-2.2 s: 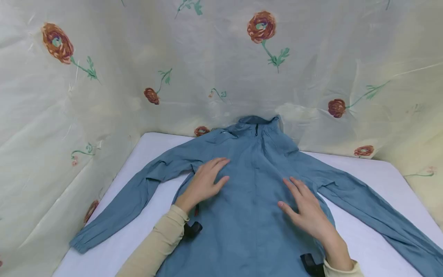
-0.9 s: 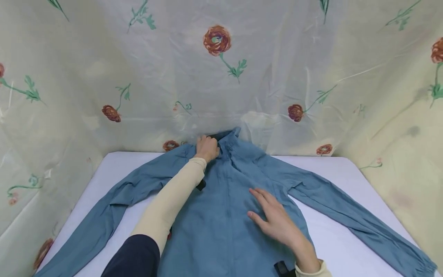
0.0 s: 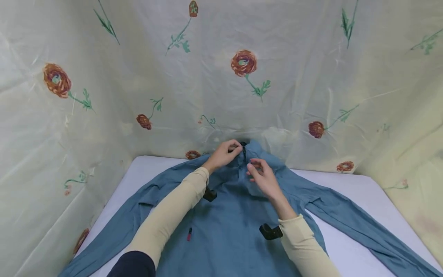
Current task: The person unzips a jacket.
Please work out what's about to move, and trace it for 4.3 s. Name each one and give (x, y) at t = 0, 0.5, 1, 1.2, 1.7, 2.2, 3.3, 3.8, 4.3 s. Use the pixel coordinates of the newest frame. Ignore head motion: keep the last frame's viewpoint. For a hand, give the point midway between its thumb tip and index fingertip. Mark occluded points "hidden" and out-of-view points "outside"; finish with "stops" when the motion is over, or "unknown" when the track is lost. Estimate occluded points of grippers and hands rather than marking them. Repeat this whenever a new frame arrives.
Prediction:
left hand: (250, 148) (249, 151) (250, 151) (249, 151) (247, 150) (247, 149) (244, 147) stops
right hand: (256, 160) (251, 158) (250, 156) (249, 158) (247, 159) (247, 160) (245, 165) (244, 169) (245, 170)

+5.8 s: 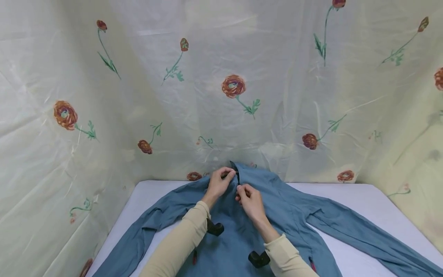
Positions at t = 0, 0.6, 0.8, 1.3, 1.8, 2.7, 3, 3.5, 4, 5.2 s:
right hand: (245, 186) (244, 187) (244, 189) (243, 190) (243, 192) (242, 194) (242, 197) (243, 197) (244, 196) (242, 200)

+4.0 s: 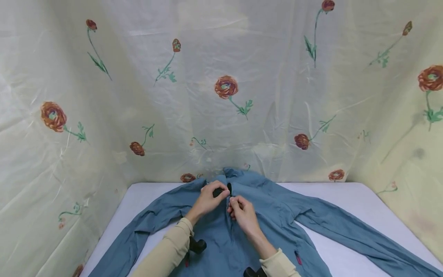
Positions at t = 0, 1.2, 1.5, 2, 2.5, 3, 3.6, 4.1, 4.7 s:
left hand: (238, 188) (232, 181) (232, 179) (231, 178) (230, 177) (229, 177) (227, 177) (230, 180) (239, 199)
right hand: (238, 197) (235, 201) (236, 200) (236, 202) (236, 203) stops

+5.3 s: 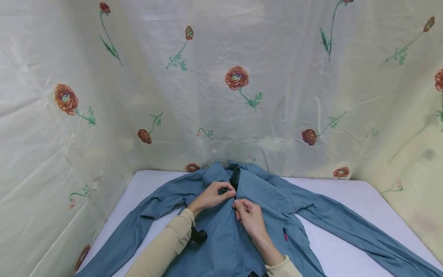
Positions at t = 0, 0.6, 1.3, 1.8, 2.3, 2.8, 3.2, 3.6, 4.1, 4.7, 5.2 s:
left hand: (243, 190) (240, 188) (242, 191) (240, 194) (238, 191) (234, 188) (234, 187) (231, 188) (242, 200) (237, 198) (234, 196)
right hand: (241, 198) (240, 203) (240, 205) (240, 202) (239, 204) (239, 208) (239, 210) (238, 212) (240, 209) (239, 211) (239, 213)

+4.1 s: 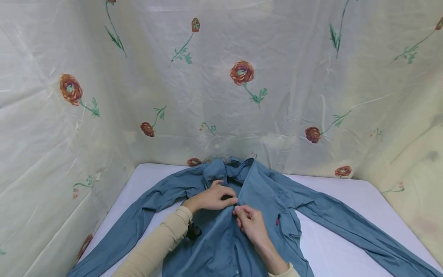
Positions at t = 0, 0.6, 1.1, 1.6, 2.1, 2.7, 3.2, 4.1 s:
left hand: (244, 196) (238, 193) (236, 192) (231, 191) (229, 190) (239, 199) (235, 199) (227, 195)
right hand: (241, 205) (241, 207) (240, 208) (240, 210) (239, 211) (241, 209) (241, 212) (238, 222)

